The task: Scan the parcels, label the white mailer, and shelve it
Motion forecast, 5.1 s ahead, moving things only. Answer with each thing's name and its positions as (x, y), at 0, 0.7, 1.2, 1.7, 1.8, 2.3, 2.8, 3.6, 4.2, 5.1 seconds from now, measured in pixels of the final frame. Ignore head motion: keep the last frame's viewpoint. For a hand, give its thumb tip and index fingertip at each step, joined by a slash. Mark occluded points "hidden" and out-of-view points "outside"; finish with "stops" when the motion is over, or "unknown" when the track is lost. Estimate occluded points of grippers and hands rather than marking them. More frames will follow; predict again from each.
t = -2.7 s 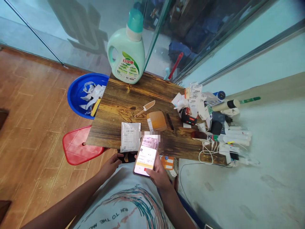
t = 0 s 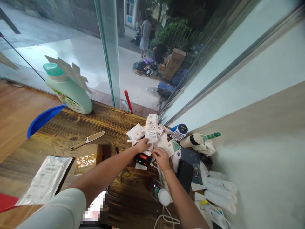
black and orange label printer: (143, 159) (143, 159) (144, 159) (144, 159) (144, 159) (146, 160) (148, 159) (145, 169) stops
long strip of printed number labels: (152, 128) (151, 129) (148, 131) (148, 131) (148, 131) (148, 131) (148, 131) (149, 127) (150, 129) (140, 139)
blank white label paper strip: hidden hidden hidden hidden hidden hidden hidden (153, 146) (152, 154) (102, 181)
small number sticker: (149, 152) (148, 159) hidden hidden hidden hidden hidden hidden hidden (108, 132)
left hand: (150, 144)/(149, 145) (154, 137)/(151, 137) (144, 151)/(143, 152) (143, 153)/(145, 152) (143, 152)/(145, 152) (142, 155)/(141, 156) (141, 143)/(140, 148) (146, 146)/(151, 147) (156, 157)/(156, 153) unknown
right hand: (151, 151)/(150, 152) (151, 160)/(153, 160) (152, 155)/(158, 147) (153, 153)/(161, 144) (154, 154)/(162, 145) (152, 157)/(162, 144) (154, 152)/(166, 135) (151, 155)/(159, 141) (161, 155)/(183, 138) (109, 173)/(111, 138)

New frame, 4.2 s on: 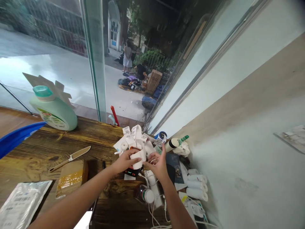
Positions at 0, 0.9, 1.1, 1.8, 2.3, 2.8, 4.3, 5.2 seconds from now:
long strip of printed number labels: (134, 137) (126, 144) (126, 144) (129, 144) (128, 143) (124, 144) (119, 153) (116, 157)
blank white label paper strip: (138, 159) (96, 184) (99, 180) (112, 180) (114, 184) (106, 192) (96, 205) (93, 212)
small number sticker: hidden (98, 143) (104, 140) (115, 139) (109, 151) (99, 160) hidden hidden
right hand: (145, 158)/(161, 143) (99, 179)/(101, 149) (104, 172)/(107, 145) (117, 162)/(117, 144) (118, 160)/(117, 152) (104, 185)/(103, 163) (104, 184)/(109, 170) (99, 205)/(106, 191)

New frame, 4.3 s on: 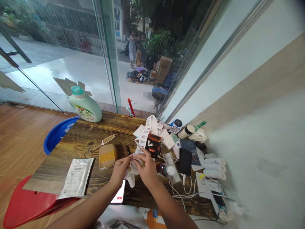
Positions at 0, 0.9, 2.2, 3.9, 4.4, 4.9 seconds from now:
long strip of printed number labels: (145, 135) (143, 139) (147, 136) hidden (213, 180) (186, 180)
blank white label paper strip: (131, 174) (129, 179) (128, 170) (124, 126) (127, 128) (127, 128)
white label roll: hidden hidden hidden hidden (143, 131) (146, 139)
left hand: (135, 155)/(130, 166) (134, 157)/(130, 166) (128, 164)/(127, 167) (136, 134)/(138, 131) (144, 137)/(146, 131) (148, 136)/(148, 134)
right hand: (135, 160)/(138, 150) (134, 174)/(138, 164) (130, 158)/(135, 142) unknown

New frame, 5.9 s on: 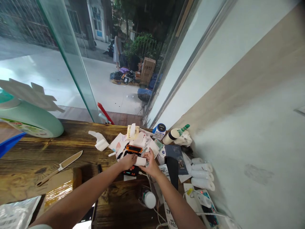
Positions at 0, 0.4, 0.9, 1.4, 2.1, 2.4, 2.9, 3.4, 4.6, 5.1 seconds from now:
white label roll: (141, 162) (138, 160) (133, 158) (134, 158) (134, 158) (135, 158) hidden hidden hidden hidden
left hand: (135, 156)/(137, 158) (129, 157)/(130, 158) (126, 156)/(131, 153) (130, 160)/(135, 154) (129, 160)/(134, 156) (130, 155)/(134, 145) (129, 164)/(133, 160) (128, 166)/(133, 163) outside outside
right hand: (140, 165)/(148, 147) (138, 164)/(139, 151) (134, 162)/(134, 152) (139, 163)/(137, 158) (138, 165)/(135, 159) (138, 166)/(134, 162) (138, 167)/(137, 163) (151, 165)/(157, 157) outside outside

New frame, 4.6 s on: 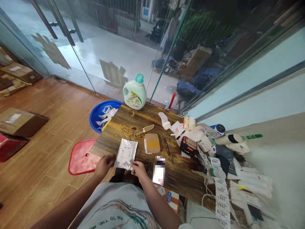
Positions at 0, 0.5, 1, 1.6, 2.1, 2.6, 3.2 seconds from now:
left hand: (112, 160)/(113, 157) (116, 164)/(122, 158) (121, 164)/(122, 161) (120, 163)/(121, 165) (117, 164)/(119, 162) (113, 166)/(120, 163) (113, 171)/(121, 164)
right hand: (129, 161)/(129, 164) (124, 160)/(125, 162) (125, 165)/(130, 157) (122, 163)/(129, 162) (123, 161)/(125, 159) (118, 158)/(120, 157) (118, 159)/(120, 157)

